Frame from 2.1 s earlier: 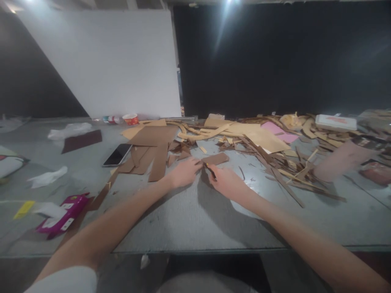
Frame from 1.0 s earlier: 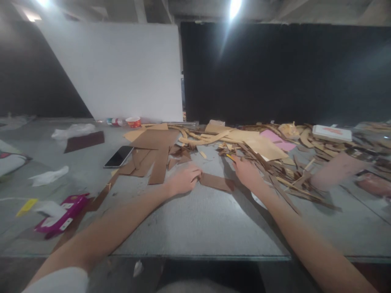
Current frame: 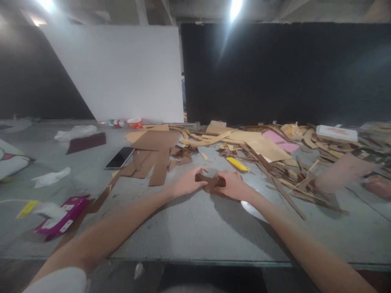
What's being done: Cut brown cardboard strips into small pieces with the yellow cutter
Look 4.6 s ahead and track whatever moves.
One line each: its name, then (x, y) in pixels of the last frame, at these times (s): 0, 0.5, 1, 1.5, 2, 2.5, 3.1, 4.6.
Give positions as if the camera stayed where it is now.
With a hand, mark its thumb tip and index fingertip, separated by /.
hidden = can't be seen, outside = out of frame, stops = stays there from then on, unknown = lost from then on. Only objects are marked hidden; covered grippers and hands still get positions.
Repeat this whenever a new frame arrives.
brown cardboard strip: (212, 182) (215, 191) (213, 186) (209, 182) (209, 183) (210, 183) (211, 184) (213, 180)
left hand: (206, 183)/(207, 175) (215, 186)/(211, 190) (212, 180)/(209, 184) (211, 179)/(208, 182) (211, 179)/(208, 183) (211, 180)/(208, 183) (212, 180)/(208, 183) (209, 176)/(207, 180)
right hand: (215, 188)/(216, 185) (213, 189)/(216, 194) (216, 183)/(218, 185) (211, 180)/(212, 183) (212, 180)/(214, 183) (210, 180)/(212, 184) (214, 178)/(214, 183) (211, 183)/(211, 173)

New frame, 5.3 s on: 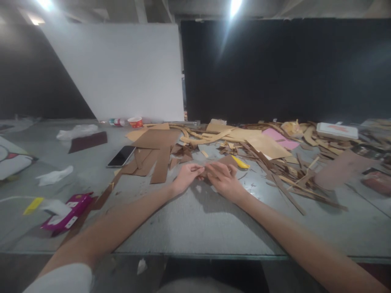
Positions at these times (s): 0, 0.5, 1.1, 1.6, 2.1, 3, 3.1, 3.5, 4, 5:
yellow cutter: (239, 162) (239, 162) (234, 160) (227, 162) (215, 171) (212, 171) (212, 171) (211, 172) (212, 172) (234, 159)
brown cardboard strip: (219, 166) (217, 167) (219, 171) (214, 166) (219, 164) (220, 165) (220, 165) (219, 165) (219, 165) (222, 177)
left hand: (206, 168)/(205, 171) (204, 181)/(212, 175) (207, 183)/(214, 179) (203, 176)/(207, 172) (202, 176)/(210, 172) (202, 176)/(209, 173) (202, 176)/(209, 172) (202, 176)/(208, 171) (201, 177)/(209, 173) (201, 178)/(208, 181)
right hand: (213, 180)/(205, 180) (213, 175)/(212, 179) (235, 164)/(237, 158) (231, 168)/(230, 163) (219, 179)/(215, 168) (214, 180)/(210, 167) (214, 180)/(210, 167) (214, 177)/(210, 166) (215, 178)/(211, 171) (234, 163)/(233, 152)

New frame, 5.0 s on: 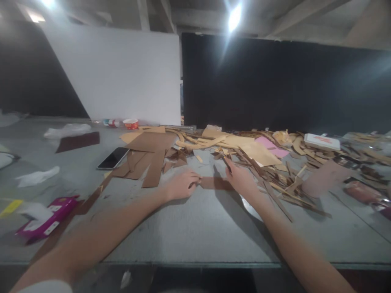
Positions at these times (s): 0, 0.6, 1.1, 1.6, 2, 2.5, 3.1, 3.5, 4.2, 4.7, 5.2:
brown cardboard strip: (215, 183) (208, 187) (206, 187) (209, 195) (211, 198) (222, 184) (203, 184) (199, 192) (203, 183) (208, 181) (206, 182)
left hand: (195, 184)/(202, 186) (203, 190)/(203, 182) (201, 191)/(199, 183) (207, 192)/(197, 199) (209, 191)/(204, 201) (189, 164)/(186, 157) (203, 175)/(203, 182) (202, 181)/(201, 188) (199, 179)/(202, 179) (202, 188)/(208, 187) (200, 189)/(209, 188)
right hand: (228, 169)/(227, 158) (212, 180)/(217, 178) (205, 197)/(209, 185) (206, 193)/(211, 200) (206, 192)/(209, 198) (216, 171)/(217, 176) (211, 173)/(210, 177) (209, 179)/(207, 182) (213, 177)/(212, 180) (213, 176)/(212, 181) (210, 182)/(211, 187)

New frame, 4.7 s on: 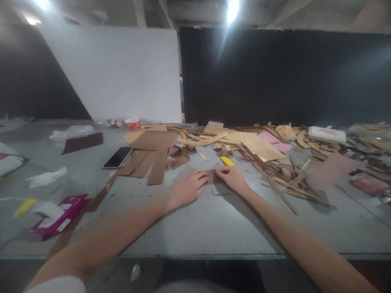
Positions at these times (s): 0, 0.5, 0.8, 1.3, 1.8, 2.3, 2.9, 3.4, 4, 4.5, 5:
left hand: (205, 184)/(211, 183) (203, 185)/(212, 184) (199, 184)/(208, 184) (199, 183)/(207, 185) (199, 183)/(208, 183) (199, 185)/(208, 186) (200, 183)/(207, 186) (202, 184)/(208, 184) (197, 185)/(211, 182) stops
right hand: (216, 172)/(215, 177) (213, 178)/(214, 183) (210, 183)/(212, 186) (213, 186)/(216, 193) (213, 186)/(214, 193) (214, 186)/(216, 192) (214, 186)/(216, 193) (216, 188)/(217, 194) (216, 187)/(218, 194) (210, 182)/(212, 184) (219, 187)/(222, 190)

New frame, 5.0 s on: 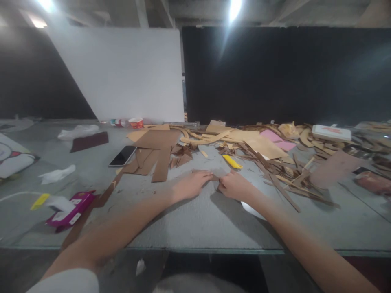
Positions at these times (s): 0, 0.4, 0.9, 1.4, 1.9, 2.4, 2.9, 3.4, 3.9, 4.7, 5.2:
yellow cutter: (232, 162) (232, 162) (232, 162) (232, 162) (232, 162) (229, 160) (226, 157) (214, 173) (211, 174) stops
brown cardboard strip: (214, 178) (209, 186) (207, 188) (214, 189) (212, 173) (213, 171) (213, 168) stops
left hand: (199, 184)/(215, 179) (204, 181)/(210, 186) (203, 179)/(208, 184) (203, 182)/(211, 186) (198, 178)/(207, 175) (202, 180)/(210, 175) stops
right hand: (221, 184)/(225, 188) (217, 177)/(221, 181) (216, 180)/(215, 175) (215, 180)/(211, 172) (220, 178)/(214, 170) (230, 167)/(228, 159) (231, 164)/(228, 159) (218, 181)/(213, 169) (216, 185)/(211, 171) (213, 181)/(209, 168) (213, 179)/(209, 167)

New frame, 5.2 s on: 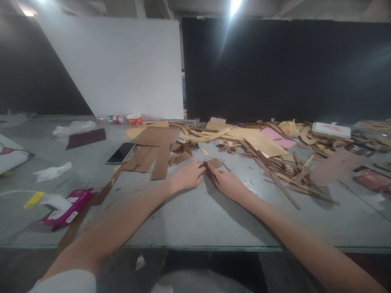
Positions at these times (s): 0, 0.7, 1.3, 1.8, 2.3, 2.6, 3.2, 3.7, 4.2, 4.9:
yellow cutter: (210, 169) (215, 171) (221, 176) (231, 160) (234, 160) stops
brown cardboard strip: (213, 164) (213, 163) (212, 163) (215, 175) (214, 175) (213, 173) (216, 173) (214, 178) (230, 168) (218, 180)
small brown cardboard piece: hidden hidden hidden hidden hidden hidden hidden hidden (201, 183) (206, 175)
left hand: (202, 174)/(208, 171) (200, 175)/(208, 170) (201, 174)/(206, 173) (202, 176)/(208, 179) (204, 176)/(210, 176) (207, 176)/(204, 173) (210, 180)/(208, 184) (213, 181)/(205, 187) (207, 179)/(201, 185) (211, 171)/(210, 177)
right hand: (213, 176)/(208, 164) (217, 176)/(210, 167) (225, 183)/(215, 175) (233, 165)/(231, 156) (214, 180)/(222, 173) (214, 180)/(217, 169) (214, 181)/(216, 178) (213, 178)/(215, 183) (223, 167)/(224, 170) (212, 176)/(215, 180)

